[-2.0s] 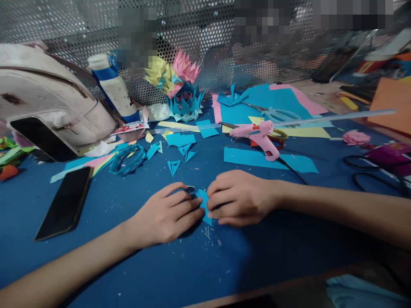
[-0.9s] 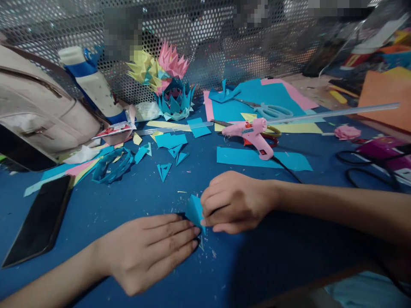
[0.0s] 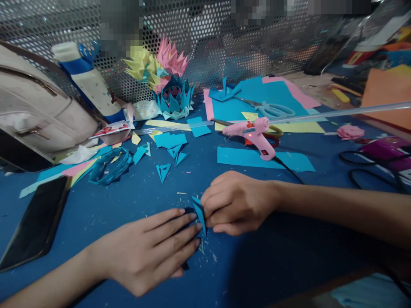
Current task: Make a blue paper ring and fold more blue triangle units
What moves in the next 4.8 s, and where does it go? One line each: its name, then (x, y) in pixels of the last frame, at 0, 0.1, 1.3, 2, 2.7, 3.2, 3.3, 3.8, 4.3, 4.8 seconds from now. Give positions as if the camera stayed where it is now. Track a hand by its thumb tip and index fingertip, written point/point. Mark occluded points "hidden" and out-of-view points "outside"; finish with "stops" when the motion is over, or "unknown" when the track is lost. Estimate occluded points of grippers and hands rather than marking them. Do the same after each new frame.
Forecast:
left hand: (185, 271)/(201, 242) (184, 270)/(200, 242) (186, 277)/(199, 237) (186, 300)/(200, 233) (185, 301)/(200, 234) (186, 306)/(202, 232) (187, 300)/(203, 230) outside/(203, 232) outside/(201, 230) outside/(201, 231)

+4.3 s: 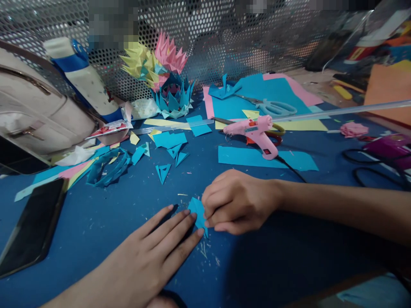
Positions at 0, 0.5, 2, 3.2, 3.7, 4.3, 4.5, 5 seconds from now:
blue folded paper triangle: (198, 214) (198, 214) (197, 213) (196, 213) (195, 213) (196, 216) (197, 216) (197, 223)
left hand: outside/(203, 234) outside/(203, 234) outside/(205, 236) outside/(209, 249) outside/(207, 247) (191, 304)/(207, 244) outside/(207, 243) outside/(201, 235)
right hand: (215, 231)/(214, 228) (216, 231)/(215, 228) (215, 231)/(214, 228) (211, 225)/(205, 222) (204, 232)/(187, 220) (198, 197)/(193, 196) (198, 197)/(203, 197) (199, 216)/(202, 206)

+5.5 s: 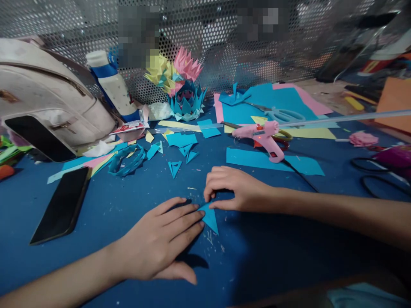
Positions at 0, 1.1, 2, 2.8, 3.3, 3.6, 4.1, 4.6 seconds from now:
left hand: (197, 280)/(205, 226) (203, 293)/(210, 238) (209, 307)/(212, 239) (210, 270)/(216, 232) (204, 262)/(220, 240) (200, 245)/(213, 233) (208, 260)/(218, 228) (214, 262)/(224, 224)
right hand: (208, 206)/(208, 203) (210, 218)/(197, 213) (213, 199)/(222, 203) (210, 211)/(205, 207) (210, 207)/(208, 209) (208, 202)/(210, 207) (219, 213)/(217, 213) (217, 213)/(217, 213)

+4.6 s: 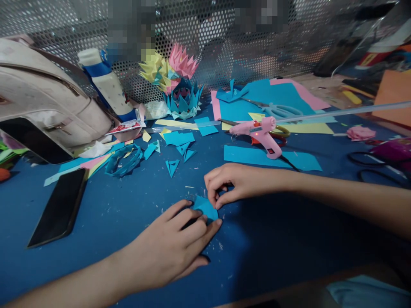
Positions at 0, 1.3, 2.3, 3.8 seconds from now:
left hand: (212, 260)/(221, 222) (211, 259)/(218, 223) (208, 260)/(220, 236) (208, 268)/(225, 238)

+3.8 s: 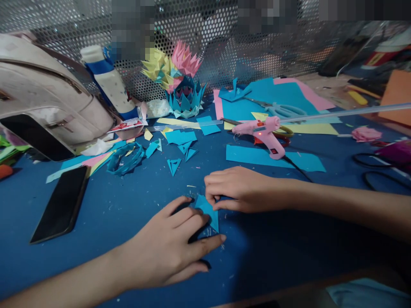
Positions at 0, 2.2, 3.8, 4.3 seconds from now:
left hand: (210, 268)/(227, 238) (211, 270)/(219, 225) (208, 266)/(219, 225) (206, 261)/(219, 226)
right hand: (212, 207)/(214, 206) (244, 225)/(229, 211) unknown

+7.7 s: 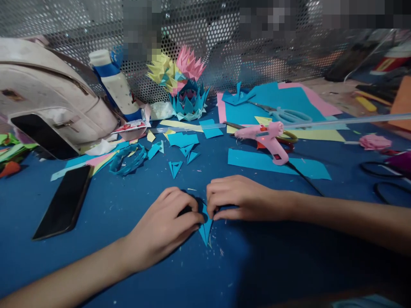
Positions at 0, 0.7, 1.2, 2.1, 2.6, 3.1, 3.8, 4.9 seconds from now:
left hand: (197, 219)/(205, 221) (193, 225)/(202, 229) (196, 232)/(206, 227) (195, 223)/(199, 225) (197, 222)/(209, 219) (192, 231)/(208, 229) (211, 238)/(207, 232) (211, 277)/(220, 255)
right hand: (213, 218)/(213, 220) (217, 216)/(214, 217) (215, 217)/(212, 215) (208, 221)/(211, 219) (210, 213)/(213, 211) (211, 215)/(210, 220) (218, 219)/(212, 220) (212, 214)/(215, 216)

